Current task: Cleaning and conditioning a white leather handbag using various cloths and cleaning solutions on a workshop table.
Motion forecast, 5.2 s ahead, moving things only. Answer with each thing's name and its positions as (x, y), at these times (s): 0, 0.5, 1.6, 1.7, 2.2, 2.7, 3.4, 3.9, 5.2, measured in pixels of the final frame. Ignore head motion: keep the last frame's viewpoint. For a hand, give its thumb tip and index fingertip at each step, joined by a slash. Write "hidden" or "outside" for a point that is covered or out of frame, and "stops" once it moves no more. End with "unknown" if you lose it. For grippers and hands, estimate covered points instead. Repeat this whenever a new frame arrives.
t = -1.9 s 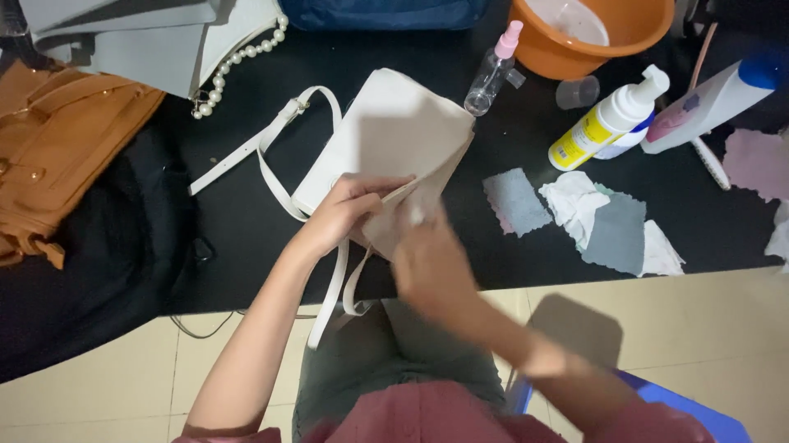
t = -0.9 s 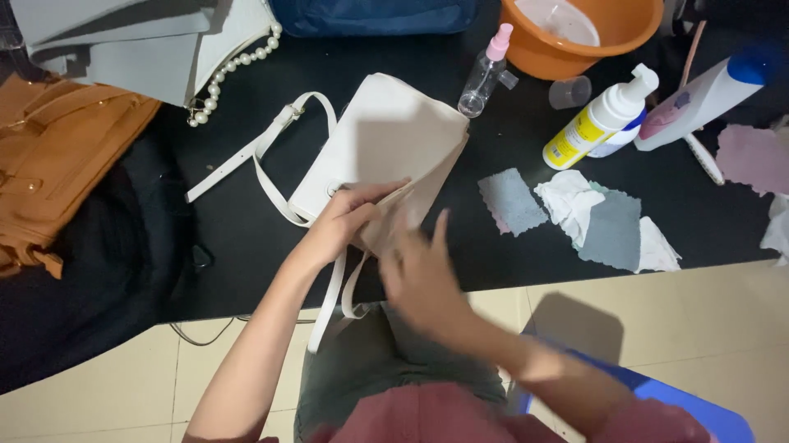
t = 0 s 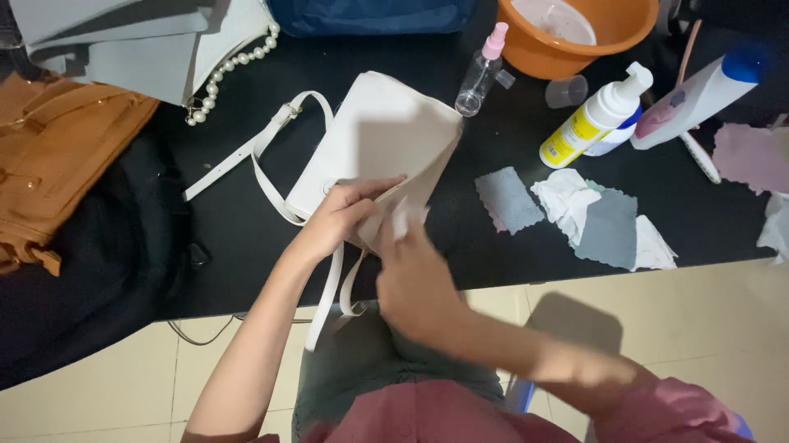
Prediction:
white wipe: (404, 219) (404, 212) (408, 206) (400, 210) (397, 210) (382, 235) (386, 235) (401, 206) (380, 231)
right hand: (386, 271)/(386, 257) (375, 261)/(377, 256) (394, 253)/(387, 224) (393, 244)/(381, 223) (396, 247)/(394, 191) (396, 268)/(386, 238) (386, 285)/(381, 234) (402, 254)/(395, 202) (381, 288)/(381, 221)

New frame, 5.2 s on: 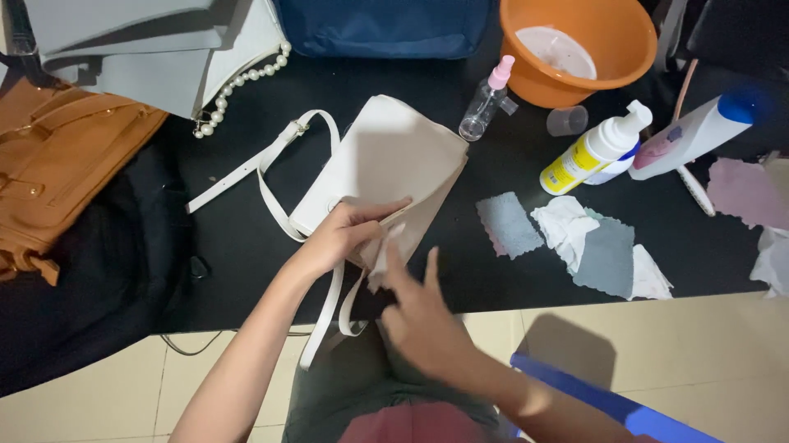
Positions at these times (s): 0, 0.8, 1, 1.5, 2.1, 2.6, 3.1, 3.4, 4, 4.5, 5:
white wipe: (388, 249) (445, 194) (455, 171) (444, 185) (461, 154) (433, 191) (422, 192) (400, 242) (398, 251) (644, 30) (555, 59)
left hand: (382, 222)/(412, 206) (386, 235)/(410, 206) (388, 230)/(413, 201) (391, 231)/(417, 202) (378, 223)/(400, 202) (376, 218)/(403, 197) (372, 217)/(396, 193) (383, 220)/(407, 197) stops
right hand: (388, 307)/(390, 239) (425, 234)/(425, 211) (434, 212)/(432, 187) (419, 220)/(412, 200) (446, 185)/(450, 160) (435, 206)/(435, 164) (435, 220)/(425, 200) (385, 274)/(389, 223) (367, 307)/(377, 256) (658, 8)/outside (560, 48)/(559, 19)

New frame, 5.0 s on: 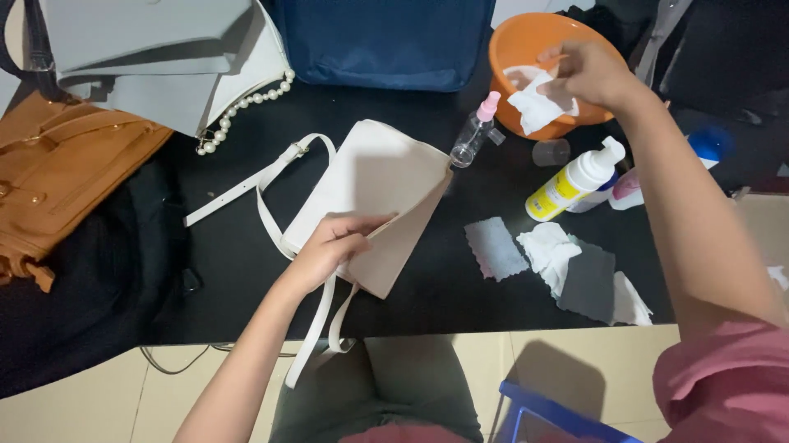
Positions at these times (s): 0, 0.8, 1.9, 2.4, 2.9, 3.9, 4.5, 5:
white wipe: (538, 100) (531, 117) (529, 105) (531, 114) stops
gray cloth with scalloped edges: (494, 249) (494, 249) (494, 249) (483, 245) (448, 176) (374, 287) (468, 198) (425, 290)
left hand: (364, 238)/(394, 220) (361, 236)/(390, 219) (365, 239)/(392, 218) (361, 238)/(385, 210) (365, 242)/(388, 206) (368, 240)/(396, 210) (364, 236)/(388, 202) (362, 237)/(390, 204)
right hand: (542, 90)/(541, 64) (519, 125)/(541, 119) (526, 124)/(539, 76) (478, 264)/(483, 229) (428, 200)/(446, 172) (372, 324)/(372, 286) (474, 224)/(458, 201) (432, 269)/(423, 258)

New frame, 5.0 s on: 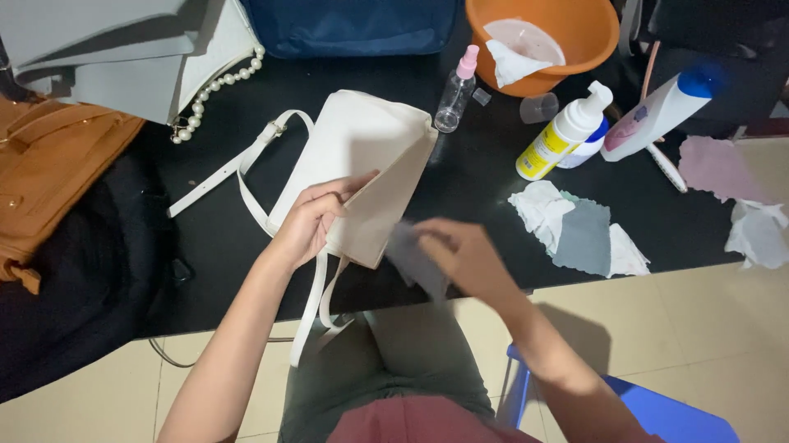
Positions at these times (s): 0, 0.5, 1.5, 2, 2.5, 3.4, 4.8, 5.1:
gray cloth with scalloped edges: (417, 260) (427, 131) (395, 276) (441, 146) (410, 179) (364, 289) (405, 204) (387, 224)
left hand: (348, 212)/(375, 176) (346, 209)/(371, 177) (394, 219)/(389, 186) (371, 197)/(391, 185) stops
right hand: (422, 239)/(413, 228) (419, 140)/(427, 133) (416, 268)/(401, 258) (426, 165)/(421, 163) (399, 203)/(399, 223) (386, 296)/(374, 300) (399, 228)/(397, 247) (387, 252)/(384, 274)

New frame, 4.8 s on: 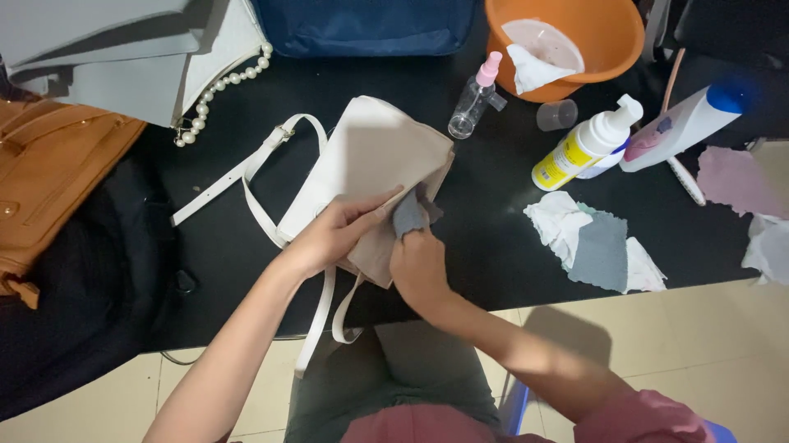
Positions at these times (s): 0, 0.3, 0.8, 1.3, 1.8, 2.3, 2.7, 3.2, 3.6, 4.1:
gray cloth with scalloped edges: (414, 212) (397, 236) (375, 308) (467, 161) (447, 168) (411, 193) (390, 240) (446, 242) (449, 161) (422, 185)
left hand: (384, 215)/(401, 196) (383, 213)/(403, 195) (383, 217)/(401, 195) (397, 228)/(397, 210) (370, 212)/(377, 220) (366, 211)/(375, 206) (379, 211)/(384, 204) stops
right hand: (407, 237)/(405, 256) (397, 265)/(394, 287) (398, 309)/(401, 317) (454, 172)/(444, 184) (431, 191)/(428, 211) (405, 222)/(412, 235) (375, 279)/(376, 265) (472, 275)/(471, 247) (433, 164)/(422, 181) (409, 203)/(408, 221)

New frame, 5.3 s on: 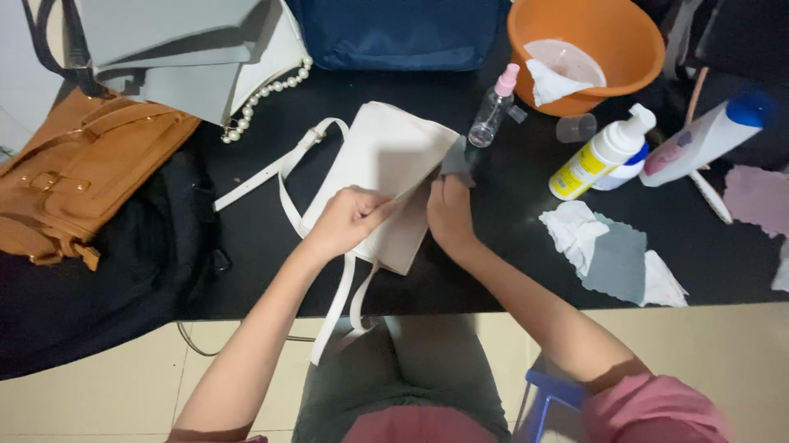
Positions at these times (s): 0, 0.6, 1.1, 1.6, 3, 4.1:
gray cloth with scalloped edges: (457, 162) (413, 231) (487, 253) (525, 236) stops
white and yellow foam pump bottle: (597, 156) (597, 156) (597, 156) (597, 156) (480, 267) (479, 255)
left hand: (393, 203)/(392, 215) (394, 204)/(393, 220) (402, 219)/(404, 210) (406, 221)/(408, 212) (394, 214)/(405, 209) (390, 217)/(396, 212)
right hand: (441, 179)/(438, 193) (396, 259)/(392, 269) (514, 242)/(506, 230) (653, 178)/(698, 153) (469, 220)/(490, 183) (419, 228)/(429, 193)

